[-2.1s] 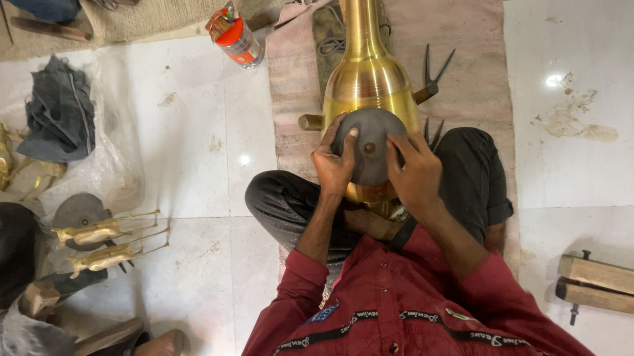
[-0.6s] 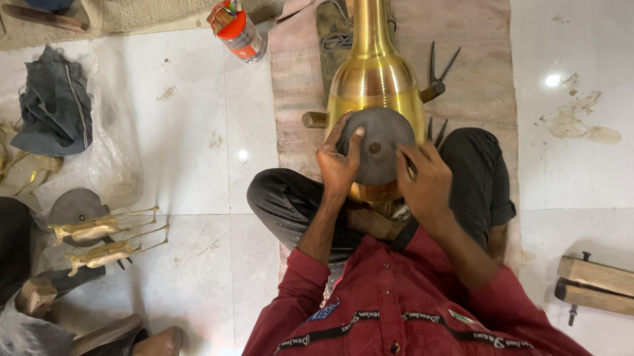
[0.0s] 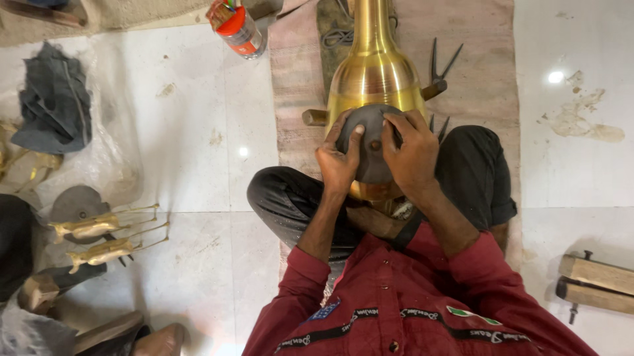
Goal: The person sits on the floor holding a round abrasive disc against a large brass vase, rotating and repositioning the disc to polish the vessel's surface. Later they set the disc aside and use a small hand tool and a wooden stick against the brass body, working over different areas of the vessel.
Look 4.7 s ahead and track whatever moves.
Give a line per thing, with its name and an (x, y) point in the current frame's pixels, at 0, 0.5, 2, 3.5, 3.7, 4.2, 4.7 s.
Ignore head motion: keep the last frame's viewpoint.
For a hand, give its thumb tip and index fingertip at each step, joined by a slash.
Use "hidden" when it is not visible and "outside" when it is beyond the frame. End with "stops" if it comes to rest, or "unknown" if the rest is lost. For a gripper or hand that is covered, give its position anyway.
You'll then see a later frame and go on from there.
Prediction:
small metal chisel: (394, 133) (413, 166) (416, 170) (415, 171) (396, 136) (416, 170) (402, 147)

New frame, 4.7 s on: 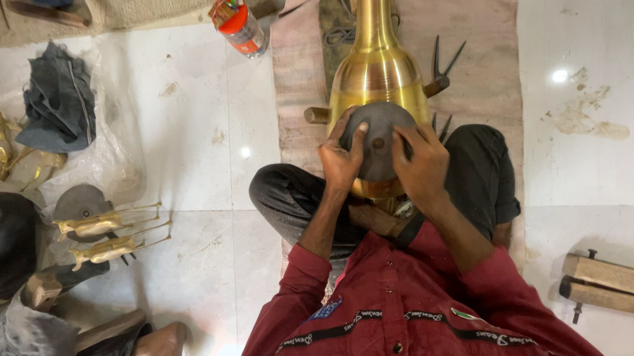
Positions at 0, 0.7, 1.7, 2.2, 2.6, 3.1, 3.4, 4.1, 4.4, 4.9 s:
small metal chisel: (404, 145) (413, 160) (416, 168) (409, 159) (406, 149) (402, 137) (399, 131) (406, 140) (416, 164) (401, 132)

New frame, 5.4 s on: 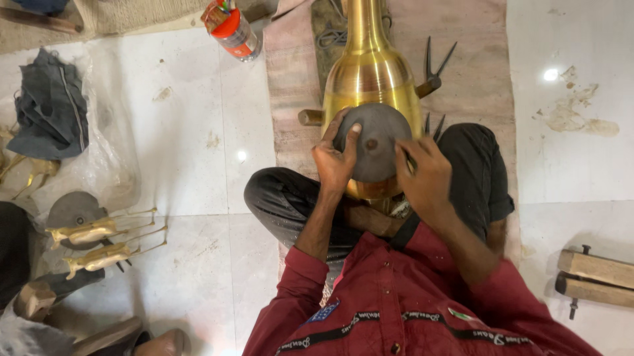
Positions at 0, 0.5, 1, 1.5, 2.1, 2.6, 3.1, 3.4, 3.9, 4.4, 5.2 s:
round gray abrasive disc: (371, 144) (371, 144) (370, 143) (372, 144) (371, 143) (371, 141) (373, 149) (385, 152) (378, 152) (371, 146) (374, 145)
small metal chisel: (407, 158) (409, 164) (395, 133) (411, 164) (393, 132) (408, 149) (399, 157) (392, 172) (409, 172) (406, 170) (416, 158)
left hand: (358, 126)/(347, 108) (357, 129)/(346, 111) (356, 126)/(346, 110) (358, 127)/(348, 108) (356, 126)/(345, 109) (357, 125)/(346, 107) (367, 137)/(345, 116) (385, 156)/(360, 124) (365, 132)/(348, 117) (357, 128)/(343, 117) (360, 127)/(347, 124)
right hand: (396, 144)/(396, 137) (397, 146)/(399, 138) (392, 137)/(393, 127) (398, 145)/(398, 137) (387, 132)/(389, 124) (417, 152)/(409, 146) (407, 151)/(396, 152) (397, 160)/(386, 155) (418, 169)/(404, 168) (413, 164)/(400, 164) (403, 151)/(402, 142)

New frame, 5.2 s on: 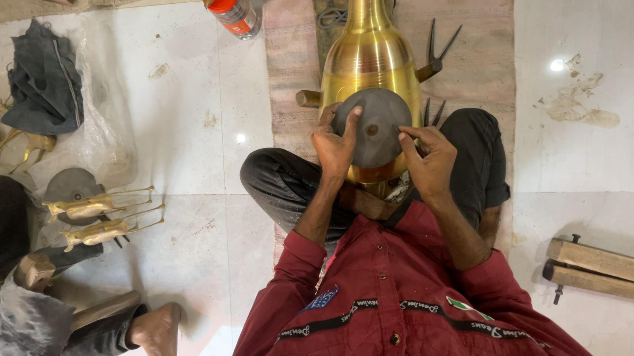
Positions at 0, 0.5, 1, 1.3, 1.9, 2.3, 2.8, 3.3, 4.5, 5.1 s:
small metal chisel: (414, 143) (406, 146) (397, 121) (407, 146) (407, 156) (410, 158) (399, 129) (397, 131) (410, 154) (396, 119)
left hand: (359, 110)/(346, 107) (360, 110)/(348, 94) (360, 111)/(351, 94) stops
right hand: (401, 136)/(400, 127) (399, 135)/(400, 127) (392, 124)/(394, 114) (397, 133)/(399, 123) (396, 136)/(398, 126) (396, 137)/(398, 127) (394, 131)/(399, 123) (392, 134)/(396, 126) (397, 138)/(399, 128) (391, 124)/(395, 116)

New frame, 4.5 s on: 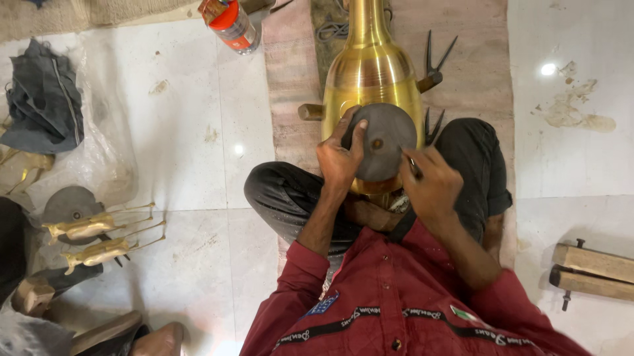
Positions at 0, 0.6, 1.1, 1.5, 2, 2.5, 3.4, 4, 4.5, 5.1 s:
small metal chisel: (412, 164) (397, 129) (409, 154) (410, 160) (412, 162) (403, 131) (417, 159) (403, 129) (410, 147) (404, 139)
right hand: (399, 149)/(400, 138) (392, 135)/(396, 127) (398, 146)/(400, 136) (399, 145)/(401, 136) (401, 149)/(403, 139) (400, 139)/(402, 131) (405, 144)/(406, 135) (400, 137)/(403, 129) stops

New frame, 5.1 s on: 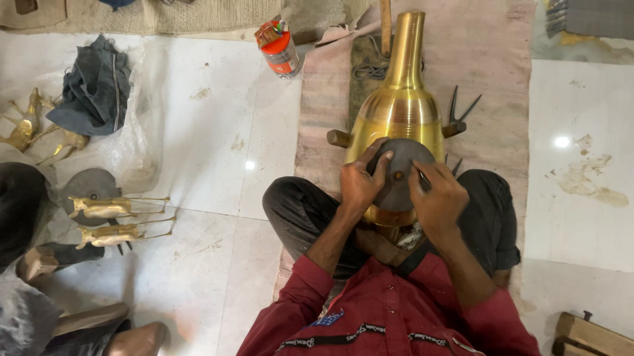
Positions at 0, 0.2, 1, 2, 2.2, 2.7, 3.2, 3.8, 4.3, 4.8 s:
small metal chisel: (421, 178) (428, 199) (430, 205) (419, 169) (430, 203) (423, 169) (423, 175) (428, 186) (421, 165) (429, 189)

